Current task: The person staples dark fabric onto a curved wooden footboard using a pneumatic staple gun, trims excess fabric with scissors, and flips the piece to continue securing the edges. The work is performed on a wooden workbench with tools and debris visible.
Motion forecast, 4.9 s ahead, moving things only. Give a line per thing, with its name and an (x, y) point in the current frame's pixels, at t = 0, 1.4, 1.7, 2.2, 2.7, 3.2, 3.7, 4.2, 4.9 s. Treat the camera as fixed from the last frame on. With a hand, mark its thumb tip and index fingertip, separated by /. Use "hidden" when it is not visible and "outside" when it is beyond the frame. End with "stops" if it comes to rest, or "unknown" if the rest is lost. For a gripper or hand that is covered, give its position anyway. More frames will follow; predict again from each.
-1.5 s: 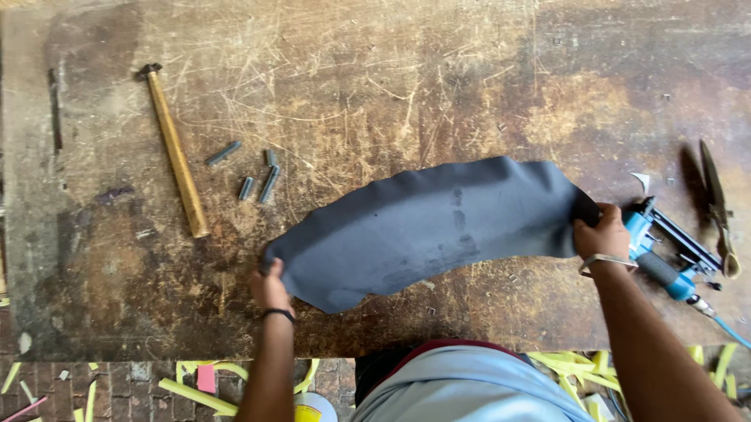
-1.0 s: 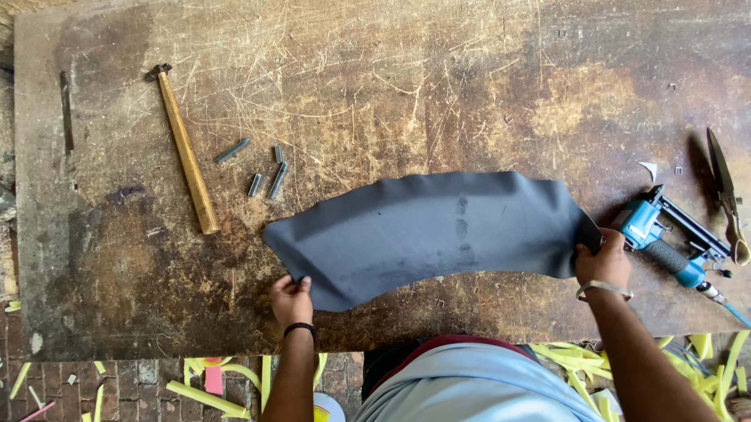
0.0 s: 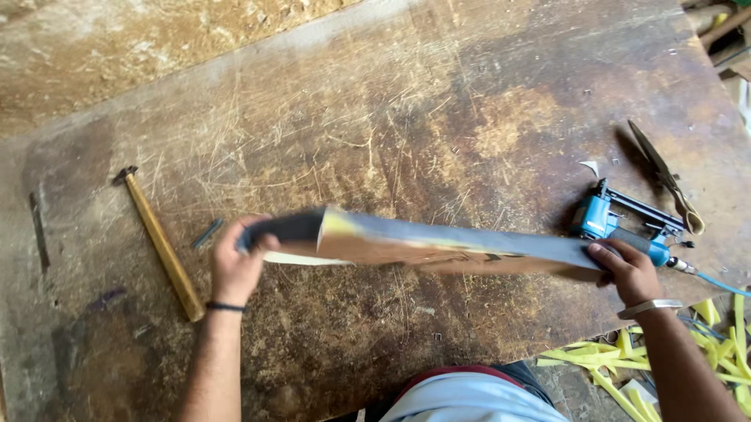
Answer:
curved wooden footboard with dark fabric cover: (422, 244) (385, 182) (386, 180) (389, 180) (387, 171) (382, 170) (383, 169) stops
blue pneumatic staple gun: (622, 225) (622, 225) (622, 225) (622, 225) (622, 225) (622, 225) (622, 225) (618, 207) (503, 263)
left hand: (280, 235)/(267, 219) (381, 211)/(430, 206) (452, 204)/(449, 186) (479, 201)/(468, 175) (481, 201)/(469, 175) (492, 233)/(480, 177) (492, 234)/(484, 175) (492, 225)/(485, 181) (491, 224)/(485, 186)
right hand: (593, 246)/(590, 246) (509, 299)/(507, 291) (524, 250)/(515, 255) (524, 250)/(521, 250) (486, 233)/(491, 238) (456, 275)/(484, 240) (442, 274)/(479, 244) (598, 219)/(636, 179) (501, 281)/(510, 288)

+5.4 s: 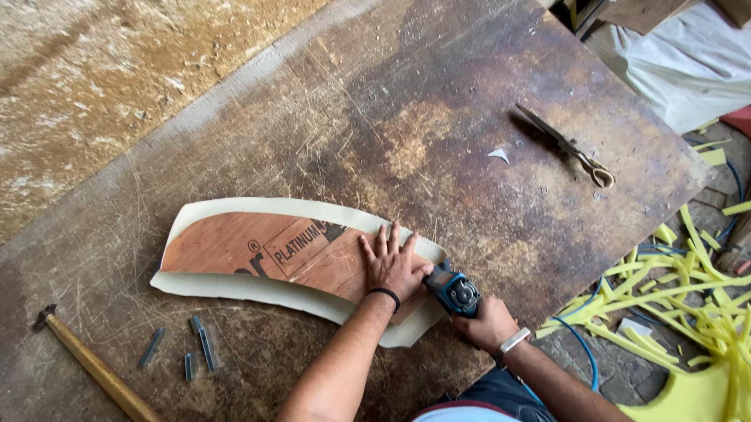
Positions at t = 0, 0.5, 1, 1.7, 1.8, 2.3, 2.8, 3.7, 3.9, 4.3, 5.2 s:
curved wooden footboard with dark fabric cover: (305, 252) (305, 260) (313, 242) (386, 257) (385, 256) (320, 278) (324, 281) (313, 273) (315, 277) (331, 281) (336, 284)
blue pneumatic staple gun: (455, 292) (455, 295) (516, 288) (536, 247) (540, 246) (571, 233) (571, 233) (571, 233) (571, 233) (559, 229) (517, 293)
left hand: (430, 268)/(413, 232) (428, 271)/(408, 232) (422, 299)/(413, 283) (457, 282)/(432, 214) (461, 278)/(437, 206) (398, 286)/(383, 256) (430, 259)/(423, 262) (445, 275)/(428, 259) (446, 266)/(432, 259) (466, 272)/(455, 274) (461, 271)/(456, 273)
right hand: (456, 318)/(469, 320) (458, 323)/(467, 326) (504, 311)/(513, 314) (527, 273)/(525, 237) (534, 273)/(531, 238) (485, 261)/(487, 262) (469, 260)/(470, 267) (439, 266)/(428, 259) (486, 250)/(476, 245) (547, 254)/(566, 222) (522, 312)/(536, 308)

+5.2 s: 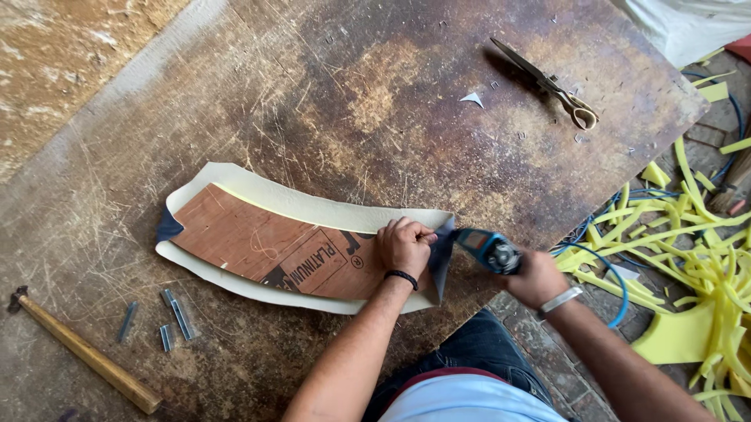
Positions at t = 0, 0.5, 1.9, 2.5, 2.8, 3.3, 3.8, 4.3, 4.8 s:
curved wooden footboard with dark fabric cover: (303, 254) (310, 268) (323, 279) (325, 273) (326, 276) (322, 283) (321, 284) (324, 284) (325, 299)
blue pneumatic staple gun: (493, 252) (544, 194) stops
large brass-handled scissors: (549, 86) (549, 86) (542, 72) (488, 183) (432, 264) (412, 238) (413, 242) (418, 238) (462, 244)
left hand: (434, 234)/(428, 236) (438, 222)/(429, 222) (381, 156)/(376, 155) (415, 172)/(409, 169) (411, 172)/(403, 179) (405, 172)/(401, 178) (404, 173)/(399, 177) (401, 175)/(397, 177) (420, 211)/(416, 211)
right hand: (496, 273)/(510, 267) (487, 237)/(492, 218) (573, 112)/(572, 97) (492, 242)/(489, 266) (440, 311)/(442, 330) (397, 273)/(407, 303) (401, 271)/(408, 301) (408, 265)/(415, 295) (474, 274)/(491, 298)

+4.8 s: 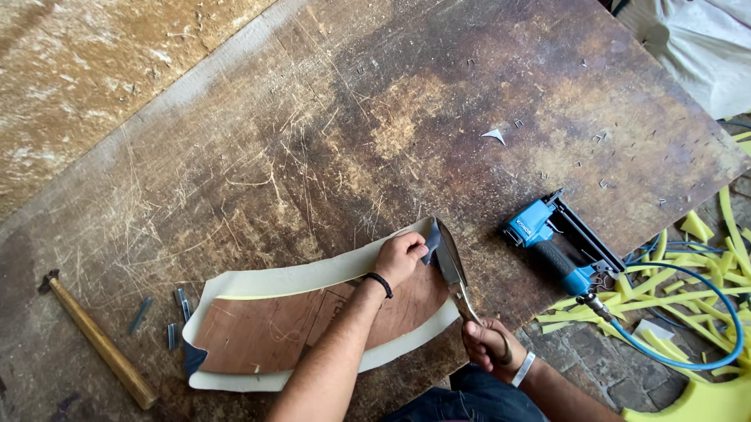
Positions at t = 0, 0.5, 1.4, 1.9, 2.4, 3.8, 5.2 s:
curved wooden footboard with dark fabric cover: (323, 320) (329, 324) (326, 329) (325, 331) (319, 335) (308, 290) (322, 292)
blue pneumatic staple gun: (557, 241) (557, 241) (557, 241) (557, 241) (557, 241) (550, 234) (579, 206)
large brass-handled scissors: (459, 290) (469, 243) (458, 171) stops
small dark fabric scrap: (431, 243) (384, 209) (356, 192) stops
left hand: (426, 248)/(422, 247) (391, 234)/(384, 220) (438, 247)/(434, 247) (445, 254)/(436, 253) (439, 254)/(438, 257) (455, 288)/(454, 263) (474, 289)/(445, 237)
right hand: (469, 320)/(484, 347) (468, 278)/(478, 293) (459, 249)/(454, 255) (452, 259)/(450, 263) (453, 259)/(448, 261) (531, 265)/(553, 228) (565, 234)/(584, 194)

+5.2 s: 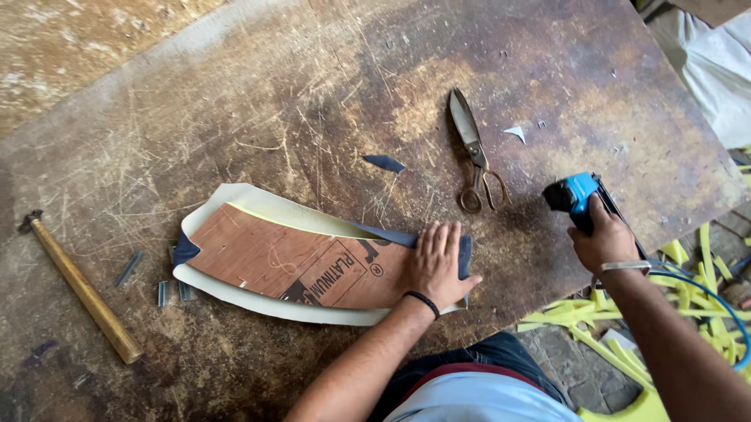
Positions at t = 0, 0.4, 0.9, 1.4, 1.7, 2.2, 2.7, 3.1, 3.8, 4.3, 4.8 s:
curved wooden footboard with dark fabric cover: (319, 265) (320, 239) (313, 239) (301, 241) (303, 232) (304, 234) (296, 241) stops
blue pneumatic staple gun: (584, 205) (575, 222) (575, 222) (575, 222) (575, 222) (575, 222) (575, 222) (575, 222) (450, 237) (459, 237) (556, 221)
large brass-handled scissors: (475, 154) (475, 154) (483, 164) (482, 112) stops
left hand: (474, 277)/(453, 222) (438, 362)/(440, 347) (365, 221)/(312, 182) (364, 263)/(354, 194) (377, 191)/(344, 175) (382, 199)/(350, 182) (401, 250)/(363, 190) (392, 234)/(361, 185) (378, 231)/(364, 185) (377, 231)/(362, 185) (408, 234)/(380, 193)
right hand: (569, 231)/(594, 193) (504, 238)/(508, 216) (479, 202)/(491, 173) (444, 225)/(445, 194) (416, 238)/(425, 248) (406, 254)/(416, 260) (382, 228)/(385, 234) (501, 217)/(504, 209) (463, 266)/(469, 252) (465, 265)/(476, 257) (484, 250)/(490, 234)

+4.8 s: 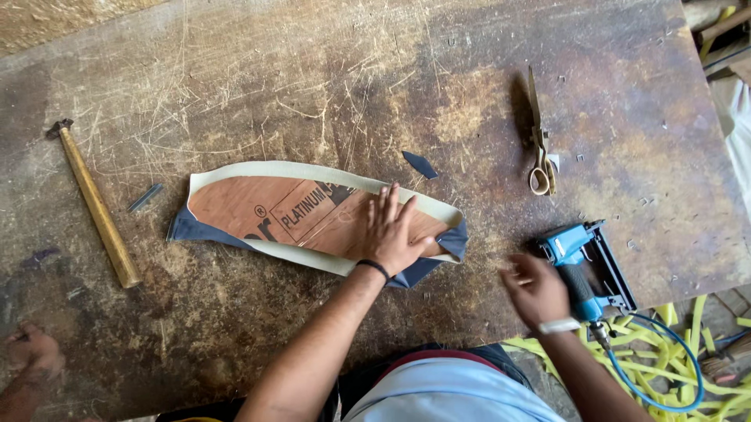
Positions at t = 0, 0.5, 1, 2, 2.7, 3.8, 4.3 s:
curved wooden footboard with dark fabric cover: (319, 217) (322, 215) (319, 219) (323, 201) (325, 207) (331, 210) (311, 254)
blue pneumatic staple gun: (583, 268) (583, 268) (583, 268) (478, 285) (456, 279) (491, 294) (561, 274)
left hand: (430, 238)/(413, 191) (452, 243)/(418, 191) (447, 266)/(425, 217) (437, 247)/(434, 228) (430, 235)/(435, 212) (408, 267)/(400, 259) (395, 256)/(365, 212)
right hand: (501, 274)/(510, 260) (451, 262)/(451, 274) (436, 238)/(433, 244) (475, 313)/(491, 311) (459, 309)/(477, 312) (479, 319)/(497, 312) (524, 278)/(537, 257)

